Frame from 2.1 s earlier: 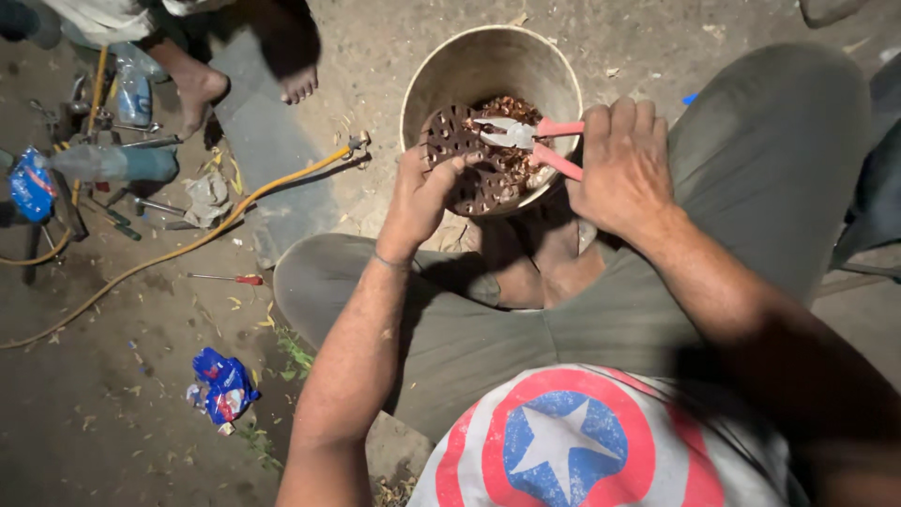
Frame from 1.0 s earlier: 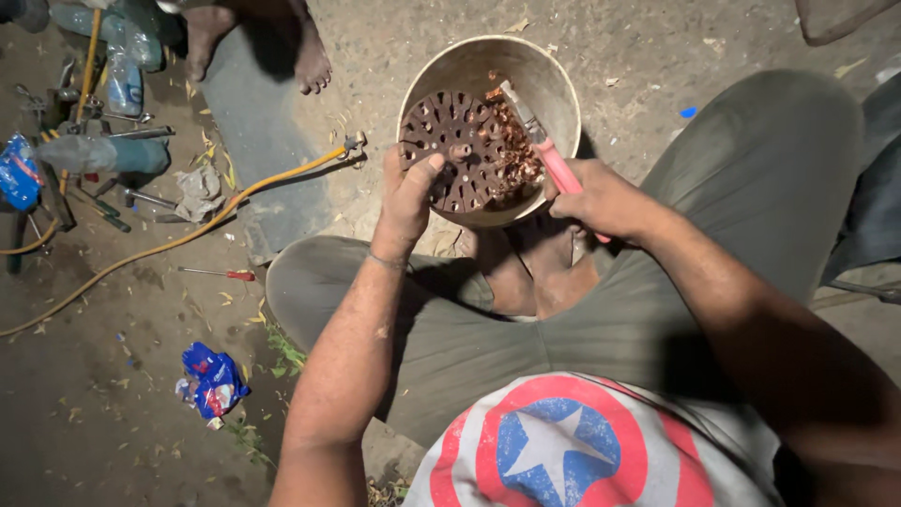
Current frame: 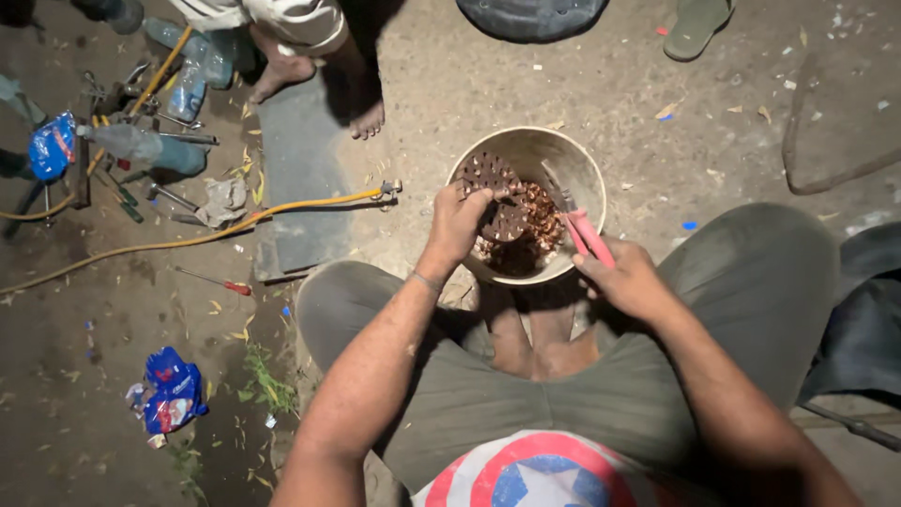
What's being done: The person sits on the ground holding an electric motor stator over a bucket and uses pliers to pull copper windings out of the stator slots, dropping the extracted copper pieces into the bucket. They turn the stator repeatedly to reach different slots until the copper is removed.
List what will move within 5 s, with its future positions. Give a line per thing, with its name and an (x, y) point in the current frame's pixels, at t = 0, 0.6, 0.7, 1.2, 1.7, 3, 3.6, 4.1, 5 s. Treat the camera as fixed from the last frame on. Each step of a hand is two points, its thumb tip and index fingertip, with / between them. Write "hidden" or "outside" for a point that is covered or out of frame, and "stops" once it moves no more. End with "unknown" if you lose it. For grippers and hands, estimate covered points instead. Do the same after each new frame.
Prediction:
round slotted motor stator: (490, 196) (495, 200) (496, 202) (497, 202) (497, 207) (484, 223) (485, 212) (492, 216) (486, 209)
pink-handled pliers: (574, 217) (567, 220) (565, 218) (560, 219) (563, 226) (558, 244) (558, 231) (554, 237) (559, 238)
left hand: (485, 194)/(500, 188) (490, 197)/(506, 193) (492, 198)/(507, 192) (513, 214)/(503, 197) (506, 224)/(507, 203) (467, 226)/(483, 204) (464, 196)/(484, 200) (502, 225)/(505, 213) (475, 205)/(492, 206)
right hand: (577, 258)/(579, 263) (579, 265)/(578, 230) (577, 266)/(579, 224) (575, 264)/(578, 227) (592, 266)/(608, 239) (568, 294)/(575, 261) (567, 276)/(568, 237) (568, 275)/(564, 241) (566, 284)/(561, 266)

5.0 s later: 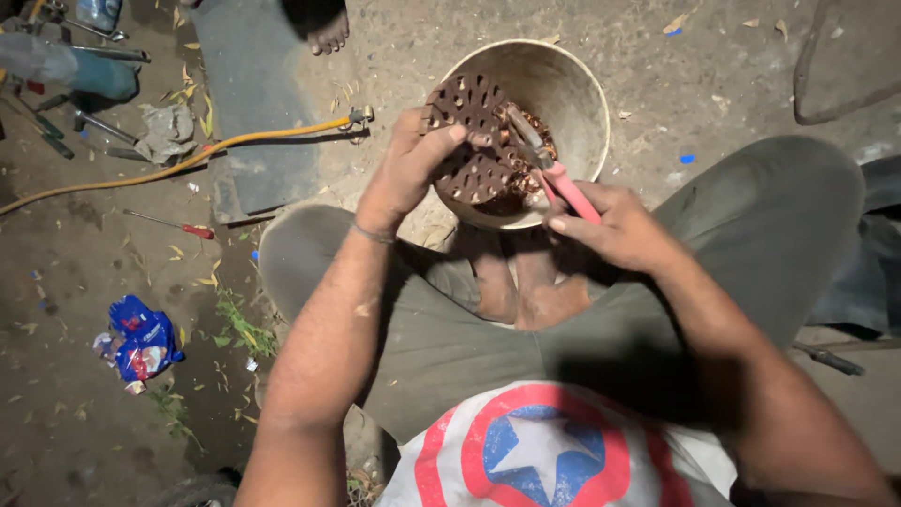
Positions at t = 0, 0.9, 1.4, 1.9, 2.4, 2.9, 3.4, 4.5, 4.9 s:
round slotted motor stator: (470, 138) (475, 155) (474, 108) (479, 101) (465, 130) (457, 119) (477, 130) (476, 135) (447, 124)
pink-handled pliers: (550, 172) (560, 189) (560, 177) (553, 179) (552, 201) (551, 174) (549, 181) (526, 202) (535, 212)
left hand: (458, 134)/(476, 134) (465, 143)/(483, 126) (463, 140)/(477, 108) (480, 139)/(489, 111) (456, 168)/(471, 131) (444, 118)/(460, 98) (492, 130)/(489, 104) (449, 99)/(453, 94) (431, 123)/(442, 115)
right hand: (557, 223)/(552, 203) (569, 235)/(565, 217) (566, 231)/(551, 226) (557, 247)/(544, 237) (559, 252)/(547, 229) (553, 211)/(568, 176) (549, 222)/(559, 166) (535, 254)/(514, 203) (548, 270)/(517, 234)

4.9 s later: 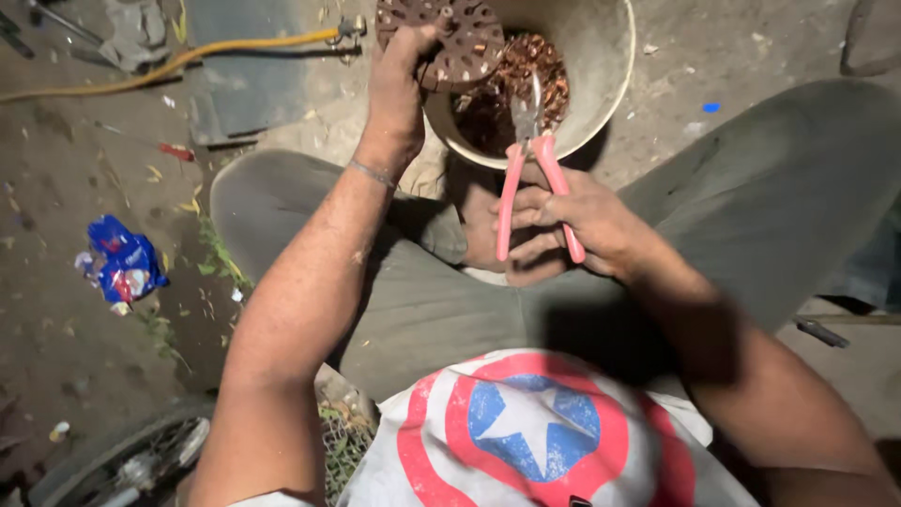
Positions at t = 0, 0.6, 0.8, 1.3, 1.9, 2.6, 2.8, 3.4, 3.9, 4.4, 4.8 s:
round slotted motor stator: (441, 35) (483, 41) (476, 38) (489, 7) outside outside (474, 9) (459, 9) (441, 16) (494, 58) (461, 11)
pink-handled pliers: (531, 148) (544, 123) (535, 134) (627, 54) (587, 60) (556, 100) (553, 115) (554, 120) (546, 108) (547, 141) (535, 140)
left hand: (422, 33)/(436, 24) (481, 52)/(497, 31) (480, 35)/(481, 14) outside outside (458, 21)/outside (479, 50)/(486, 15) (458, 48)/(472, 12) (429, 12)/(452, 13) (500, 108)/(484, 57) (470, 24)/outside
right hand: (538, 213)/(510, 172) (543, 193)/(514, 157) (537, 185)/(520, 152) (597, 124)/(616, 59) (576, 122)/(575, 135) (563, 166)/(561, 140) (562, 185)/(560, 157) (558, 185)/(565, 165) (554, 166)/(570, 138) (555, 196)/(557, 176) (542, 199)/(537, 193)

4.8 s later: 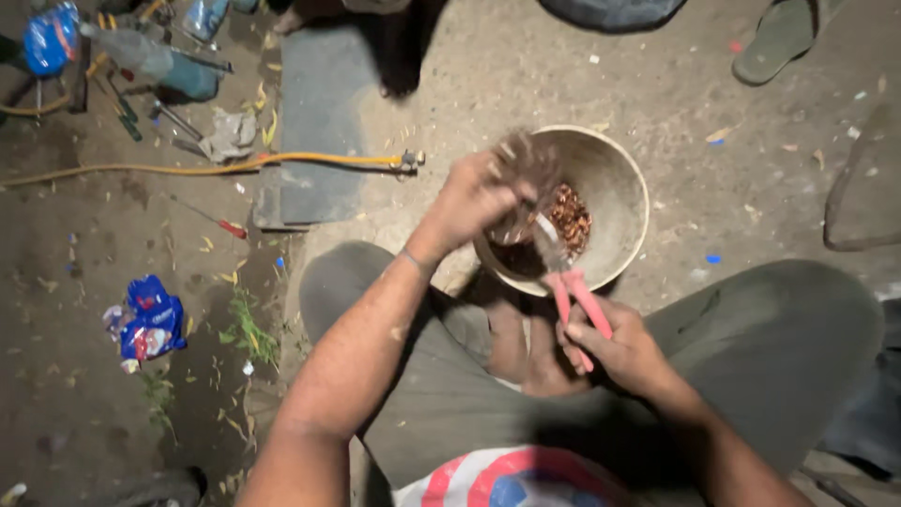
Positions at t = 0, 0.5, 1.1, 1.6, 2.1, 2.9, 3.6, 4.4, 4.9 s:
round slotted motor stator: (518, 183) (514, 172) (537, 198) (550, 193) (524, 187) (533, 195) (547, 169) (553, 206) (577, 207)
pink-handled pliers: (563, 276) (574, 276) (569, 272) (576, 267) (568, 284) (574, 293) (574, 280) (594, 300) (603, 291)
left hand: (526, 194)/(530, 175) (479, 167)/(498, 159) (546, 231)/(549, 178) (559, 225)/(545, 180) (521, 207)/(532, 187) (537, 206)/(523, 200) (546, 187)/(556, 154) (539, 187)/(556, 192) (588, 231)/(585, 195)
right hand: (567, 325)/(562, 320) (602, 330)/(582, 354) (572, 322)/(565, 291) (566, 309)/(573, 299) (571, 346)/(571, 350) (596, 343)/(573, 331) (590, 354)/(593, 354) (609, 390)/(573, 343) (595, 336)/(586, 301)

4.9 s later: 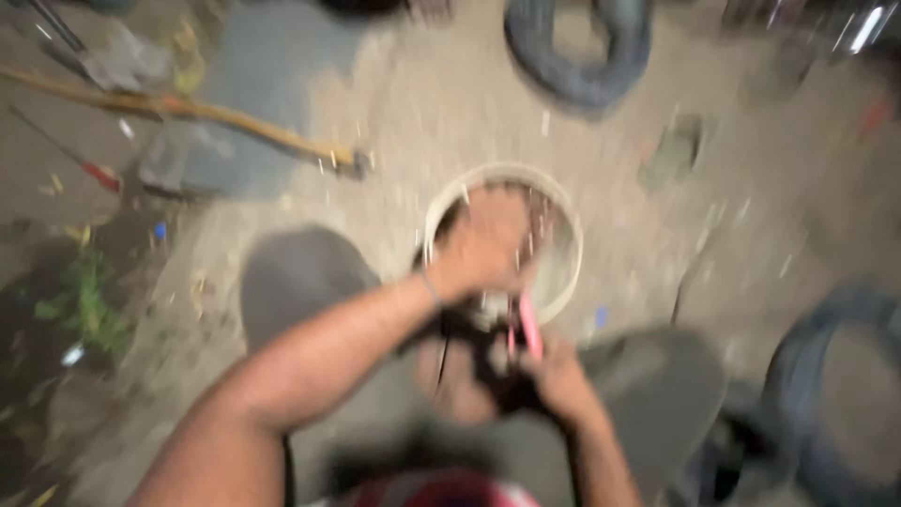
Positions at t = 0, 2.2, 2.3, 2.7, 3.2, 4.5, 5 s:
round slotted motor stator: (524, 232) hidden (496, 231) (494, 215) (501, 224) (497, 209) (489, 200)
pink-handled pliers: (522, 313) (531, 328) (528, 321) (526, 314) (512, 307) (542, 302) (555, 297)
right hand: (509, 352)/(504, 320) (554, 378)/(523, 388) (548, 372)/(517, 373) (526, 375)/(504, 346) (503, 346)/(504, 321) (561, 350)/(535, 345) (533, 338)/(534, 306)

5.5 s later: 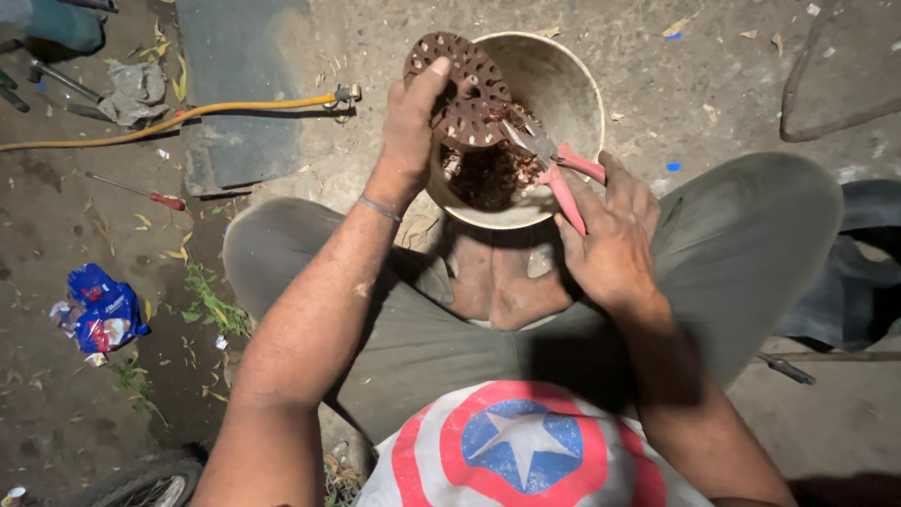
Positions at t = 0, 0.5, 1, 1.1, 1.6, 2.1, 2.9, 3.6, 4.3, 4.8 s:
round slotted motor stator: (458, 90) (470, 114) (474, 113) (478, 117) (499, 69) (490, 70) (495, 82) (481, 82) (480, 47) (485, 49)
pink-handled pliers: (553, 162) (540, 187) (533, 202) (535, 200) (575, 153) (597, 141) (527, 176) (520, 181) (569, 144) (558, 146)
clump of copper wire: hidden hidden hidden (528, 147) (553, 69) (592, 50) hidden hidden hidden hidden
left hand: (440, 67)/(465, 64) (469, 94)/(488, 104) (461, 100)/(481, 110) (467, 94)/(488, 112) (457, 48)/(482, 44) (464, 41)/(488, 39) (470, 49)/(498, 59) (467, 52)/(492, 61) (469, 32)/(489, 33) (477, 26)/(493, 24)
right hand: (560, 224)/(562, 171) (548, 233)/(556, 210) (544, 250)/(541, 265) (547, 244)/(542, 260) (609, 194)/(587, 205) (617, 186)/(598, 200) (564, 213)/(520, 197) (567, 225)/(515, 205) (583, 214)/(548, 175) (582, 210)/(545, 176)

